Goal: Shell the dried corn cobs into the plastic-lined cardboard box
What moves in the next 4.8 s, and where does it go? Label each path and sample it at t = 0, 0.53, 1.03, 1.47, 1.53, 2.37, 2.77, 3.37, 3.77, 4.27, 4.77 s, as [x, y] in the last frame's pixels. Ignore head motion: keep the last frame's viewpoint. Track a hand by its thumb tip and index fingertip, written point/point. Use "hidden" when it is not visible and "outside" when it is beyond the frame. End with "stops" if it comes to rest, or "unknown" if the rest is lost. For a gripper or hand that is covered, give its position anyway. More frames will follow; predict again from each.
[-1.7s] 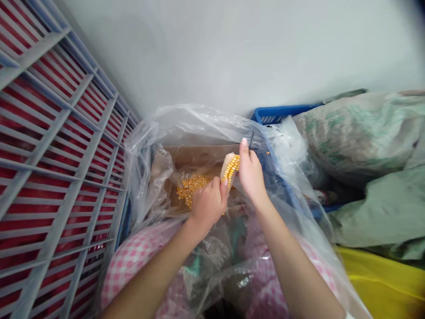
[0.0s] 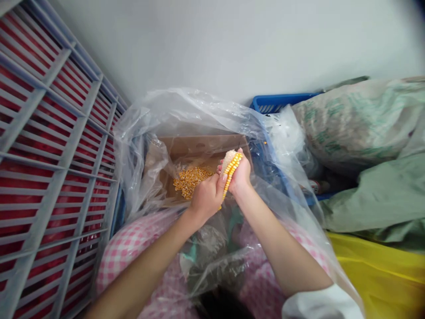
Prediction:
partly shelled yellow corn cob: [229, 174] [226, 171] [226, 184] [217, 179] [215, 178] [196, 169] [195, 170] [198, 169] [195, 171] [200, 167] [202, 165]
left hand: [224, 177]/[222, 187] [219, 170]/[222, 180] [222, 176]/[223, 193] [208, 156]/[211, 169] [207, 153]/[209, 161] [171, 145]/[190, 152] [160, 139]/[179, 153] [171, 129]/[196, 146] [154, 130]/[186, 148] [170, 127]/[193, 142] [156, 121]/[185, 139]

